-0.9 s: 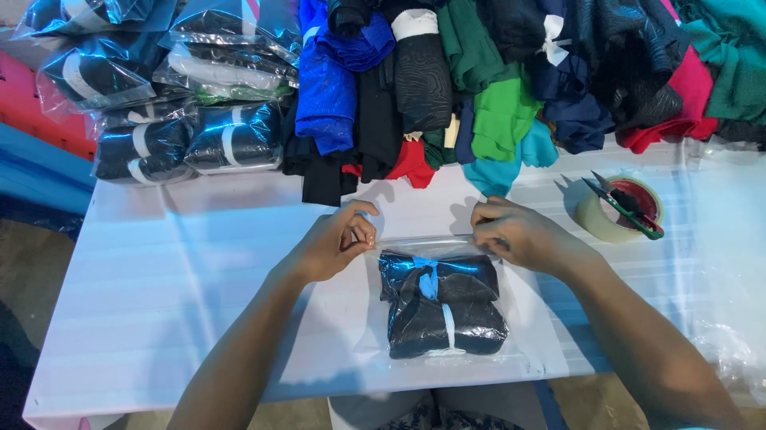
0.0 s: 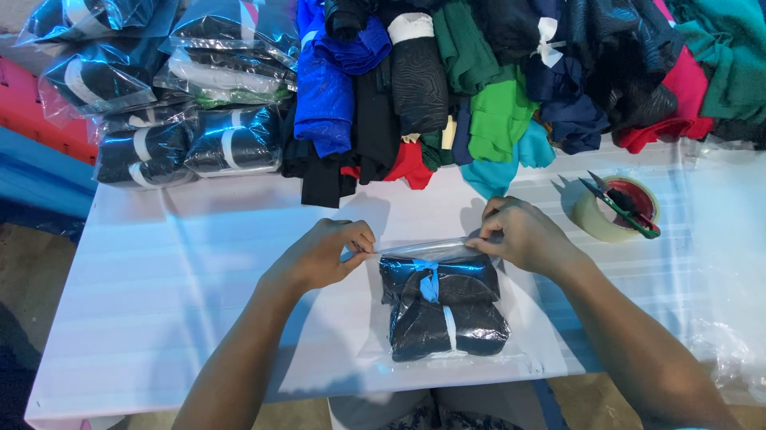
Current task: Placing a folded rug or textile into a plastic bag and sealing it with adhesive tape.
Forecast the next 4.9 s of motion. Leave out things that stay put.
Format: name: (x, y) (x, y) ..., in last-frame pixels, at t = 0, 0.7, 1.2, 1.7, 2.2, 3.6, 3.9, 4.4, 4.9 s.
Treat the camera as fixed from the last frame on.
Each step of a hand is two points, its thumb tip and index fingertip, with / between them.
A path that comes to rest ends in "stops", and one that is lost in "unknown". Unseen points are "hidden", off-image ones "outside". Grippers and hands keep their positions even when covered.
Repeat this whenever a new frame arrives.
clear plastic bag of dark rolled textiles: (443, 303) (448, 303) (446, 299) (445, 299) (450, 290) (439, 261) (438, 257) (440, 259) (443, 276)
left hand: (365, 255)/(368, 251) (375, 253)/(378, 243) (371, 247)/(373, 249) (376, 244)/(380, 234) (377, 247)/(381, 237) (366, 227)/(376, 223) (369, 227)/(379, 221) (362, 230)/(344, 177) (372, 273)/(344, 229)
right hand: (473, 245)/(482, 246) (482, 242)/(481, 241) (489, 247)/(488, 256) (493, 251)/(490, 248) (490, 242)/(482, 241) (488, 216)/(496, 221) (495, 218)/(504, 221) (505, 227)/(496, 230) (523, 250)/(506, 242)

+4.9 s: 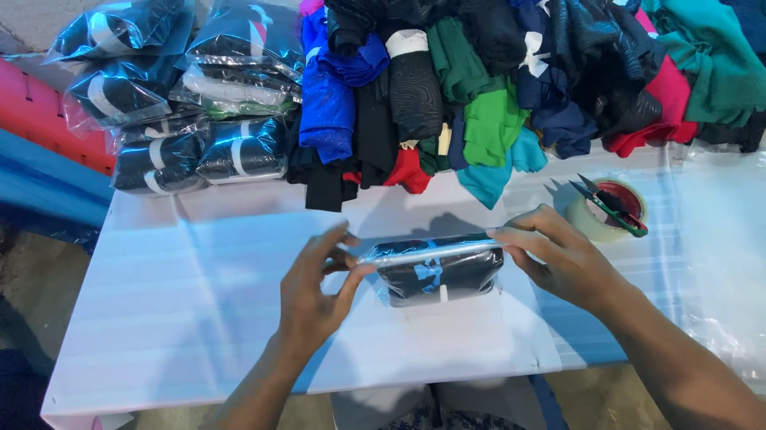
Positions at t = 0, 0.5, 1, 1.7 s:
clear plastic bag of dark rolled textiles: (436, 268) (439, 279) (436, 281) (410, 276)
left hand: (370, 265)/(343, 224) (375, 297)/(368, 298) (388, 337)/(383, 259) (427, 278)/(431, 205)
right hand: (511, 243)/(493, 236) (501, 275)/(510, 277) (480, 272)/(498, 269) (448, 237)/(444, 197)

